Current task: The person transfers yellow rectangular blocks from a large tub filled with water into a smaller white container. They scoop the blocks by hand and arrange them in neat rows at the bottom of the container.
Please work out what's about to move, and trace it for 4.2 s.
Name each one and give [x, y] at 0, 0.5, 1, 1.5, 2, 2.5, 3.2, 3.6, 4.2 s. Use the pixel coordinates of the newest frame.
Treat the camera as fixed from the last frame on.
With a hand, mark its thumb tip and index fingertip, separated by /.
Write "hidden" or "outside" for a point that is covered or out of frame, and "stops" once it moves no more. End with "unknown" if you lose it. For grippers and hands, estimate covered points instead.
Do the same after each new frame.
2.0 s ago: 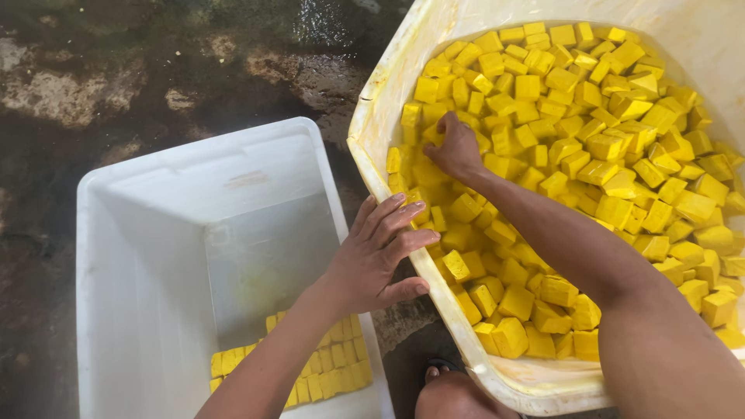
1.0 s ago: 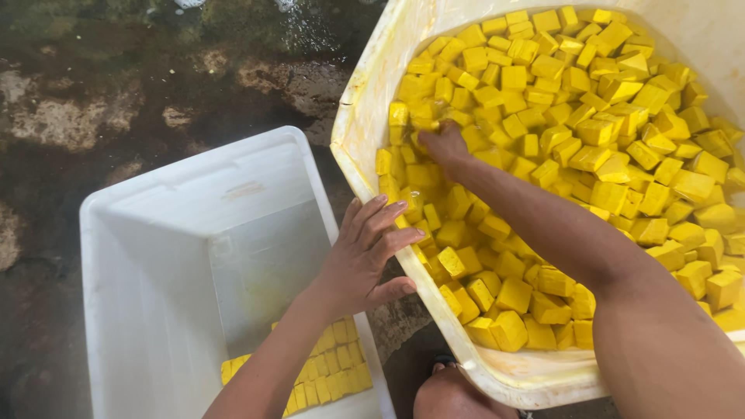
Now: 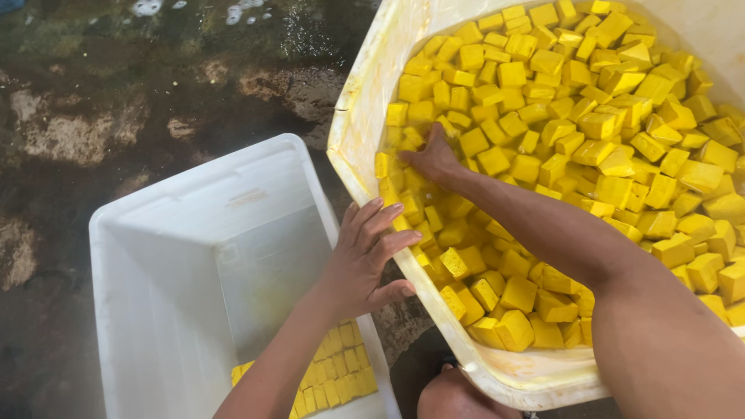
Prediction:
large yellow-stained plastic tub: [561, 175] [555, 174] [547, 170] [543, 171] [539, 174] [537, 170] [464, 206] [583, 140] [583, 140]
handful of yellow blocks: hidden [421, 88] [416, 107] [421, 112] [419, 117] [412, 129] [373, 53] [195, 308] [283, 318]
left hand: [416, 291]/[414, 236] [416, 290]/[414, 234] [412, 290]/[411, 234] [412, 290]/[410, 234] [411, 290]/[410, 236] [411, 293]/[409, 237] [368, 270]/[363, 221] [160, 269]/[163, 258] [265, 324]/[271, 313]
right hand: [400, 152]/[425, 128] [412, 113]/[420, 80] [421, 130]/[418, 95] [421, 132]/[427, 93] [422, 141]/[422, 102] [415, 161]/[409, 112] [375, 52]/[394, 8] [221, 324]/[172, 290] [295, 326]/[274, 316]

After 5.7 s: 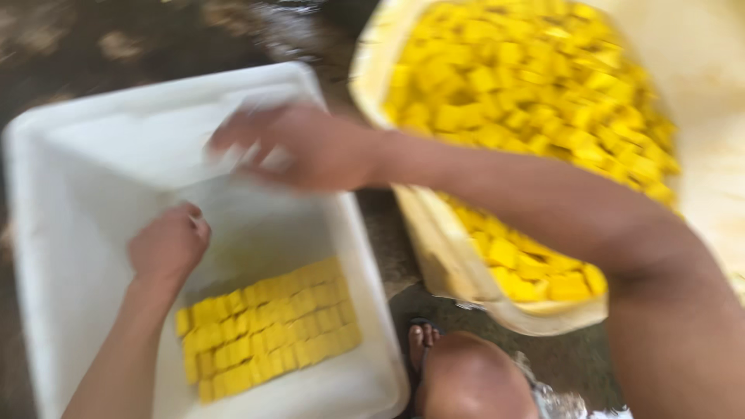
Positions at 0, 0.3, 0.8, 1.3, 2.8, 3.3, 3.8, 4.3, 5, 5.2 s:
large yellow-stained plastic tub: [553, 145] [539, 150] [526, 158] [532, 157] [523, 159] [528, 153] [528, 157] [525, 157] [534, 143] [530, 151]
handful of yellow blocks: hidden hidden hidden hidden [491, 186] [496, 122] [488, 114] [456, 107] [440, 37] [385, 112]
left hand: [199, 223]/[195, 216] [433, 251]/[436, 187] [453, 252]/[460, 201] [452, 252]/[461, 200] [451, 251]/[461, 203] [453, 250]/[460, 202] [456, 250]/[460, 201] [461, 252]/[463, 203] [436, 231]/[437, 178] [325, 216]/[317, 185]
right hand: [264, 168]/[236, 147] [491, 107]/[493, 108] [517, 178]/[511, 161] [500, 207]/[508, 181] [466, 211]/[467, 175] [471, 141]/[479, 109] [463, 145]/[477, 107] [427, 138]/[427, 108] [448, 38]/[451, 14] unknown

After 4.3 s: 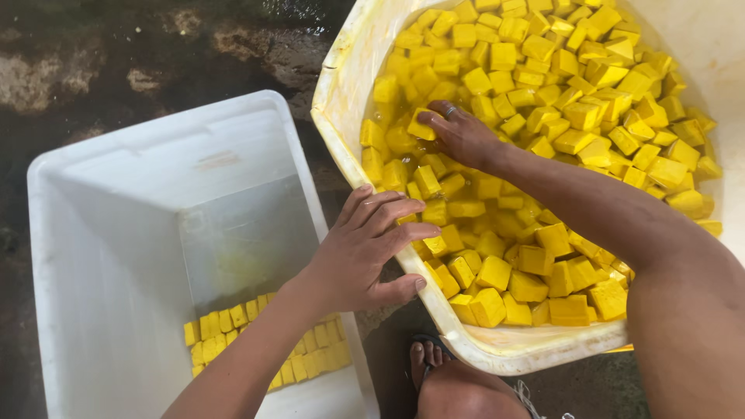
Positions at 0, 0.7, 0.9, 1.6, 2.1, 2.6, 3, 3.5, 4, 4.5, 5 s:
large yellow-stained plastic tub: [541, 157] [551, 141] [546, 151] [546, 151] [546, 151] [546, 151] [546, 151] [546, 151] [526, 164] [505, 164] [494, 159]
handful of yellow blocks: [424, 126] [414, 41] [380, 110] [303, 264] [314, 259] [311, 262] [313, 259] [305, 266] [293, 277] stops
left hand: [423, 284]/[428, 230] [397, 262]/[396, 206] [303, 240]/[292, 210] [290, 276]/[289, 249] [307, 264]/[302, 248] [307, 267]/[301, 249] [323, 263]/[318, 239] [303, 275]/[298, 253] [425, 306]/[430, 251] [422, 306]/[434, 255] [478, 314]/[476, 276]
right hand: [421, 148]/[416, 118] [426, 46]/[430, 20] unknown

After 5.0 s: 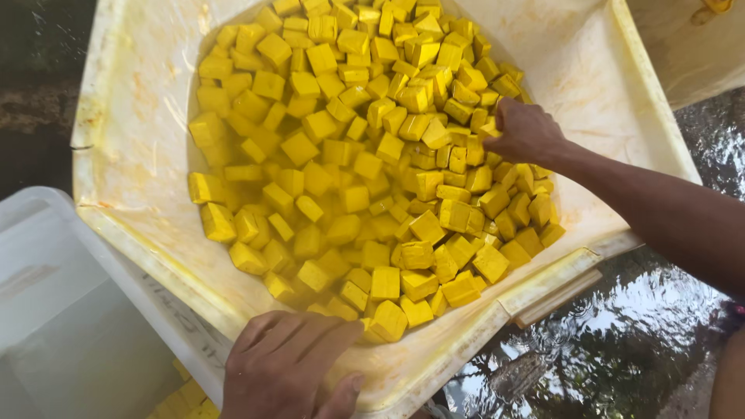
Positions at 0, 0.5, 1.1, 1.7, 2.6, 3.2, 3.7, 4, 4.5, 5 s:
large yellow-stained plastic tub: [372, 163] [395, 168] [410, 162] [417, 158] [426, 165] [440, 130] [423, 127] stops
handful of yellow blocks: [490, 128] [467, 139] [427, 122] [405, 132] [382, 161] [375, 157] [360, 124] [102, 225] [102, 385] [147, 364]
left hand: [357, 374]/[349, 327] [356, 375]/[350, 325] [359, 379]/[351, 328] [365, 385]/[355, 335] [365, 393]/[355, 341] [371, 400]/[358, 342] outside/[2, 329] [0, 385]/[3, 371] [94, 390]/[90, 352] [151, 363]/[142, 334]
right hand: [486, 144]/[503, 126] [463, 147]/[484, 122] [427, 146]/[436, 106] [414, 146]/[403, 110] [392, 184]/[374, 143] [394, 184]/[368, 144] [347, 138]/[340, 101] [105, 228]/[59, 198] [143, 383]/[100, 372] [166, 348]/[135, 348]

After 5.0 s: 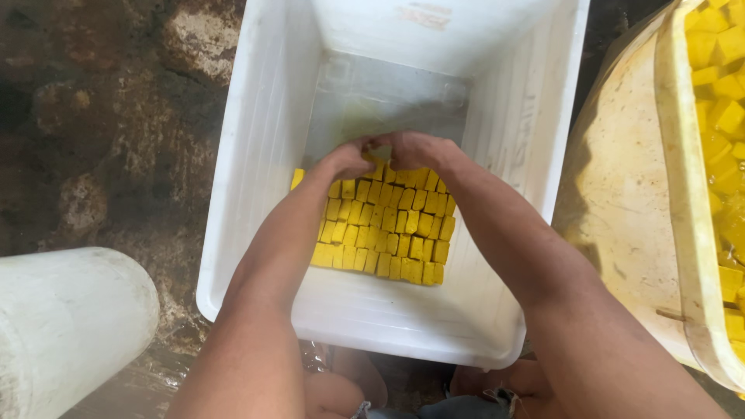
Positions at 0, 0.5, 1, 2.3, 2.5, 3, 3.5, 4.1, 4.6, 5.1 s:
large yellow-stained plastic tub: [669, 198] [669, 198] [669, 198] [622, 225] [617, 225] [618, 225] [623, 224] [632, 221] [641, 220] [677, 213]
handful of yellow blocks: [381, 166] [382, 176] [382, 184] stops
handful of yellow blocks: hidden hidden hidden hidden hidden [621, 242] [601, 242] [684, 171] [637, 172] [744, 120]
left hand: [374, 168]/[377, 141] [383, 171]/[383, 162] [459, 105]/[450, 104] [661, 279]/[705, 235] [668, 278]/[709, 235] [668, 280]/[700, 236] [670, 281]/[699, 237] [674, 282]/[701, 237] [683, 283]/[709, 237] [699, 256]/[741, 209]
right hand: [397, 169]/[374, 147] [388, 170]/[390, 162] [691, 76]/[720, 24] [636, 259]/[627, 223] [629, 258]/[622, 230] [631, 268]/[630, 240] [616, 265]/[608, 237] [655, 188]/[689, 162] [612, 188]/[665, 156] [703, 168]/[705, 135]

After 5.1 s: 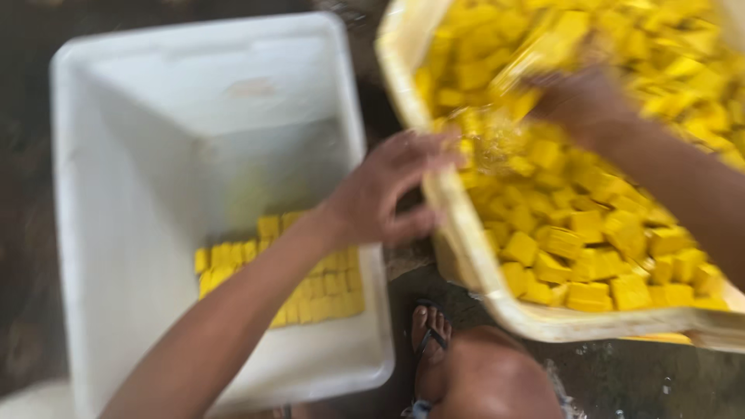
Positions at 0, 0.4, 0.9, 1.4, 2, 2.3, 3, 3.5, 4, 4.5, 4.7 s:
large yellow-stained plastic tub: [588, 151] [589, 142] [589, 142] [589, 142] [589, 142] [589, 142] [586, 147] [595, 148] [552, 158] stops
handful of yellow blocks: [541, 64] [234, 116] [239, 225] [245, 222] [247, 230] [247, 230] [247, 230] [247, 230] [247, 230] hidden hidden
handful of yellow blocks: hidden hidden hidden hidden hidden hidden [502, 121] [492, 151] [284, 83] [210, 225] [209, 226]
left hand: [449, 213]/[467, 161] [158, 135]/[164, 126] [221, 221]/[225, 213] [247, 230]/[235, 229] [245, 235]/[228, 207] [336, 170]/[332, 142] [472, 246]/[490, 192] [473, 253]/[493, 195] [283, 233]/[258, 202] [269, 223]/[238, 223] [270, 223]/[237, 224]
right hand: [529, 116]/[519, 87] [257, 130]/[270, 94] [254, 228]/[239, 217] [233, 222]/[241, 213] [211, 133]/[184, 103] [514, 62]/[518, 45] [501, 142]/[502, 115] [502, 167]/[486, 138] [303, 135]/[288, 87] [216, 235]/[208, 217] [213, 237]/[204, 219]

